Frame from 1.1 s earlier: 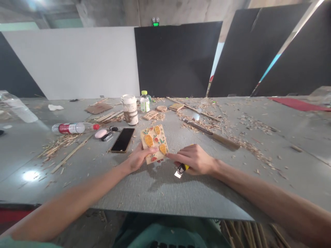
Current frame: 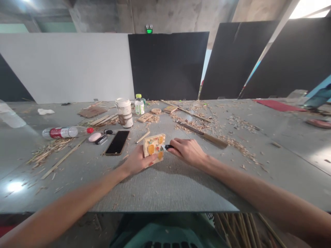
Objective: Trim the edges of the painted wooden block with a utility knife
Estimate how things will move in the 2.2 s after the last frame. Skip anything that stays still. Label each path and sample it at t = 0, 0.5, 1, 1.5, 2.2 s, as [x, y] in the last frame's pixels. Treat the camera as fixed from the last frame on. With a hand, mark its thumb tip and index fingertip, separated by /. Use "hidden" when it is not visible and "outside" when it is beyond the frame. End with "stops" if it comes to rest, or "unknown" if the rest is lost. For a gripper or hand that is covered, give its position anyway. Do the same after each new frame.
yellow and black utility knife: [173, 147] [174, 146] [171, 149] [176, 141] [180, 145]
left hand: [158, 155]/[161, 152] [156, 154]/[159, 148] [157, 154]/[160, 147] [156, 150]/[158, 144] [154, 149]/[156, 141]
right hand: [167, 148]/[172, 149] [167, 148]/[174, 147] [164, 149]/[171, 150] [171, 141]/[177, 145] [174, 146]/[179, 148]

